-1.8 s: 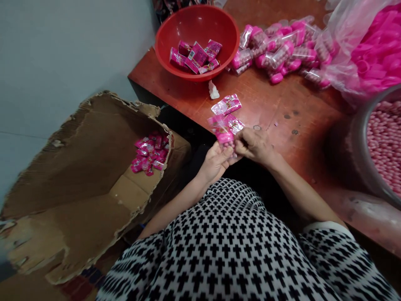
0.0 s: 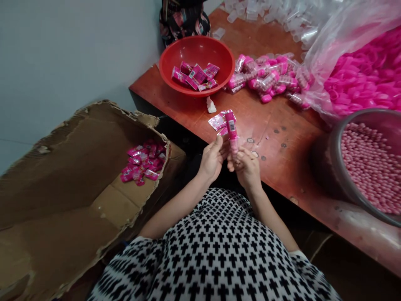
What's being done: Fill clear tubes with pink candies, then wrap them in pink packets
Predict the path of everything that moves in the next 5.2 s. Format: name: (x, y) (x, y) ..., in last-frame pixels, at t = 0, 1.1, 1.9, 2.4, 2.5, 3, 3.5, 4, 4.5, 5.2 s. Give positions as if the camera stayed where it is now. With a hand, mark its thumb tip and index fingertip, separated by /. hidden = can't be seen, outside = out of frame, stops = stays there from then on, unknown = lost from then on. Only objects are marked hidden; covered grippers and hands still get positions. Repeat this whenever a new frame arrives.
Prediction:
clear candy tube with pink cap: (234, 146) (238, 146) (239, 149) (238, 156) (238, 155) (252, 152) (252, 152) (252, 152) (252, 152) (264, 152)
pink printed packet sleeve: (231, 127) (234, 129) (233, 132) (232, 139) (231, 138) (232, 147) (239, 141) (228, 145) (225, 137) (227, 135)
left hand: (226, 134)/(233, 141) (234, 139)/(239, 148) (235, 141)/(233, 138) (237, 142)/(234, 146) (232, 138)/(231, 143) (235, 149)/(235, 147) (222, 143)/(224, 139) (223, 132)/(221, 141) stops
right hand: (237, 152)/(232, 150) (240, 152)/(234, 154) (243, 153)/(239, 159) (243, 155)/(238, 150) (244, 155)/(237, 151) (250, 142)/(251, 131) (249, 136)/(253, 132) (240, 144)/(242, 140) (252, 147)/(243, 140) (271, 154)/(267, 148)

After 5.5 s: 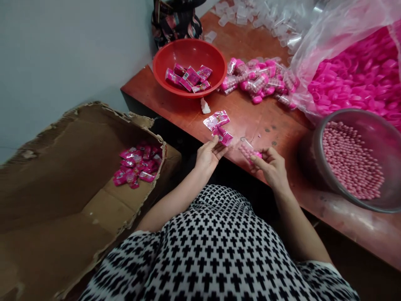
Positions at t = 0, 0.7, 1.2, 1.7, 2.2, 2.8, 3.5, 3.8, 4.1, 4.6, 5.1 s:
clear candy tube with pink cap: (250, 152) (240, 156) (236, 155) (243, 154) (238, 153) (239, 150) stops
left hand: (219, 135)/(218, 140) (229, 138)/(225, 141) (228, 136)/(224, 140) (223, 134)/(221, 141) (226, 135)/(222, 142) (226, 133)/(222, 138) stops
right hand: (252, 155)/(257, 154) (239, 158)/(244, 156) (239, 158)/(243, 155) (242, 156)/(248, 155) (237, 158)/(243, 155) (239, 154)/(243, 151) (241, 153)/(243, 147) (241, 153)/(243, 146) (243, 151)/(244, 146) (243, 153)/(246, 145) (243, 151)/(244, 148)

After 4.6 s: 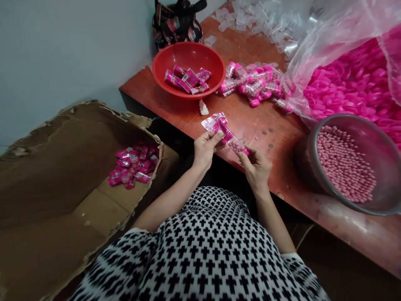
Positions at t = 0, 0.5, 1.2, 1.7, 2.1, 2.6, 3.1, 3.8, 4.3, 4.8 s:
clear candy tube with pink cap: (239, 148) (238, 149) (235, 151) (234, 146) (233, 142) (229, 144) (231, 143) (223, 139) hidden hidden
pink printed packet sleeve: (224, 132) (222, 131) (225, 140) (229, 135) (229, 137) (226, 140) (230, 140) (222, 135) hidden hidden
left hand: (225, 133)/(220, 138) (223, 132)/(219, 136) (223, 134)/(219, 141) (232, 140)/(229, 139) (236, 143)/(234, 145) (235, 147)/(232, 151) (232, 140)/(234, 149) (220, 137)/(223, 143) (212, 130)/(211, 124) (217, 124)/(219, 119)
right hand: (240, 154)/(243, 147) (240, 152)/(241, 149) (237, 155)/(238, 150) (236, 152)/(242, 149) (238, 151)/(240, 148) (237, 151)/(236, 149) (233, 153)/(232, 143) (227, 152)/(230, 141) (233, 143)/(231, 140) (230, 127)/(232, 124)

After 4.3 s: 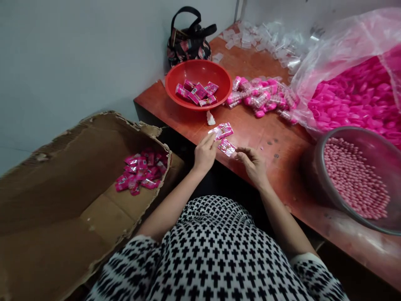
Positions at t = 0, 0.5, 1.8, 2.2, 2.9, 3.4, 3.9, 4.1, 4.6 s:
pink printed packet sleeve: (221, 131) (223, 130) (216, 140) (219, 138) (212, 138) (218, 138) (227, 134) stops
clear candy tube with pink cap: hidden hidden hidden (252, 114) (244, 131) (232, 152) stops
left hand: (219, 140)/(218, 134) (223, 134)/(225, 129) (214, 139)/(211, 142) (216, 138)/(212, 142) (211, 136)/(208, 141) (217, 136)/(217, 139) (230, 138)/(227, 138) (233, 140)/(230, 143) (233, 142)/(230, 150)
right hand: (239, 153)/(238, 150) (236, 138)/(238, 134) (227, 125)/(228, 121) (247, 117)/(253, 117) (243, 135)/(246, 131) (230, 155)/(234, 155) (230, 155)/(236, 154) (230, 155)/(235, 154) (232, 151)/(234, 153)

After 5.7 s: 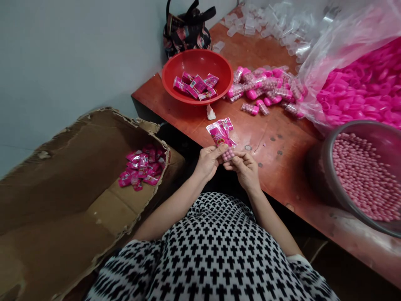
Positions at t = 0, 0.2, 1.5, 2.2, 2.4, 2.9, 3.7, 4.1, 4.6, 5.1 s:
pink printed packet sleeve: hidden hidden (227, 138) (225, 142) (225, 143) (216, 143) (222, 140) (228, 136) stops
clear candy tube with pink cap: (294, 110) (294, 110) (294, 110) (275, 123) (252, 142) (249, 144) (230, 154) (233, 153) stops
left hand: (230, 146)/(228, 152) (231, 152)/(226, 158) (229, 139)/(227, 142) (228, 143)/(224, 147) (227, 144)/(220, 151) (218, 142)/(215, 147) (224, 139)/(223, 145) (234, 144)/(231, 146) (237, 145)/(234, 151) (237, 146)/(234, 153)
right hand: (234, 157)/(234, 154) (231, 153)/(234, 154) (230, 136)/(234, 129) (275, 124)/(268, 121) (277, 137)/(273, 125) (244, 145)/(251, 149) (231, 160)/(234, 159) (233, 159)/(236, 156) (234, 156)/(235, 155) (234, 156)/(235, 157)

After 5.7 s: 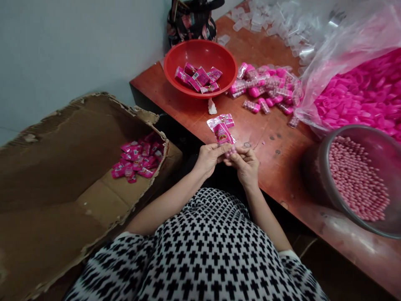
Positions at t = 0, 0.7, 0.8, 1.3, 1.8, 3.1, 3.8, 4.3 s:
pink printed packet sleeve: (223, 136) (204, 135) (149, 121) hidden hidden hidden hidden hidden
clear candy tube with pink cap: (227, 146) (209, 140) (153, 124) hidden hidden hidden hidden hidden
pink printed packet sleeve: hidden (224, 138) (224, 138) (226, 137) (234, 133) (219, 141) (224, 138) (227, 135)
left hand: (234, 145)/(231, 150) (206, 144)/(210, 146) (160, 133)/(177, 132) (229, 142)/(229, 138) (227, 138)/(226, 136) (221, 134)/(219, 142) (230, 139)/(226, 141) (227, 136)/(224, 142)
right hand: (232, 154)/(237, 152) (218, 153)/(224, 151) (222, 150)/(227, 149) (244, 143)/(243, 145) (231, 134)/(235, 129) (230, 160)/(233, 159) (229, 158)/(233, 157) (233, 155)/(236, 155)

